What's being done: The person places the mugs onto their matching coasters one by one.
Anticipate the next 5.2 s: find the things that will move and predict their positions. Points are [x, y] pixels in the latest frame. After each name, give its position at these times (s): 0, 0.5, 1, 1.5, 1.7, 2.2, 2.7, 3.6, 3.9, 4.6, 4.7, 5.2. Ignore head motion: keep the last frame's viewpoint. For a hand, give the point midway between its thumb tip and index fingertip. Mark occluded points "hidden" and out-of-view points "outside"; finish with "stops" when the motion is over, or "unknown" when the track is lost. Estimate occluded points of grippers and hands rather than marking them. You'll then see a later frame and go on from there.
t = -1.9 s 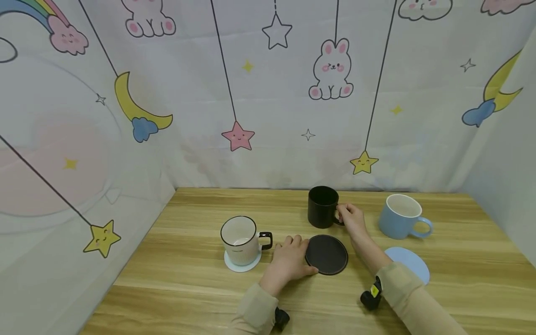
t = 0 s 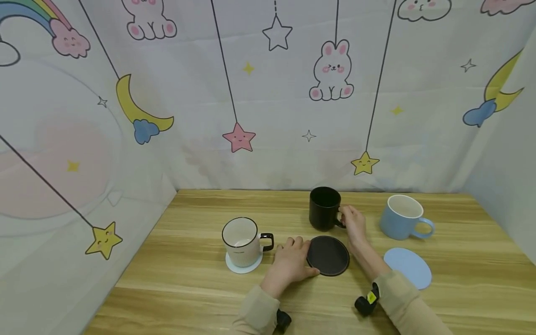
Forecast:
black mug: [324, 208] [326, 212] [328, 214] [328, 215] [328, 215] [329, 218] [329, 221] [331, 226] [331, 228] [332, 234] [332, 234] [329, 237]
right hand: [337, 213] [340, 216] [341, 219] [342, 221] [342, 221] [344, 223] [344, 225] [346, 231] [348, 232] [351, 239] stops

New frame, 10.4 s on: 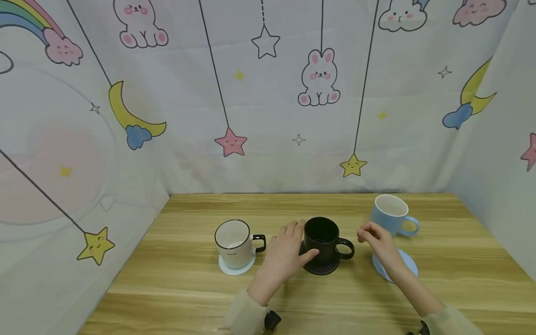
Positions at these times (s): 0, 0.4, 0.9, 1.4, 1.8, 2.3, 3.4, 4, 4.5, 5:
left hand: [306, 233] [311, 231] [318, 231] [325, 230] [328, 226] [336, 225] [356, 233] [366, 242] [368, 246] [367, 249]
right hand: [351, 230] [363, 233] [374, 235] [383, 233] [392, 231] [400, 223] [400, 207] stops

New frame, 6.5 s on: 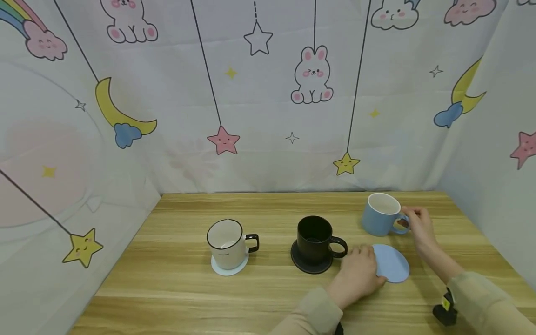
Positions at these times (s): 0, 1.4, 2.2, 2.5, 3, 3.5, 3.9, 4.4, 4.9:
right hand: [396, 207] [391, 215] [390, 214] [390, 215] [391, 214] [390, 213] [390, 215] [390, 217] [393, 221]

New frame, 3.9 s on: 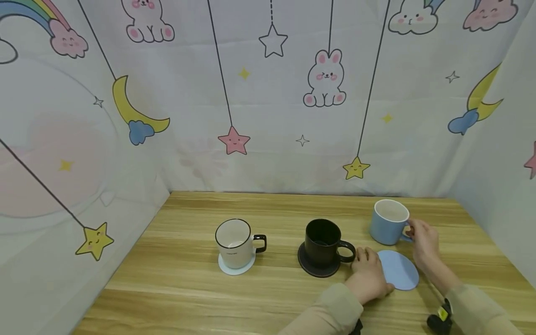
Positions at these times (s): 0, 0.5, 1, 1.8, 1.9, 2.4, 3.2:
light blue mug: [389, 221] [389, 225] [391, 230] [394, 235] [395, 236] [400, 242] hidden
right hand: [401, 221] [401, 223] [403, 228] [409, 234] [410, 234] [417, 241] unknown

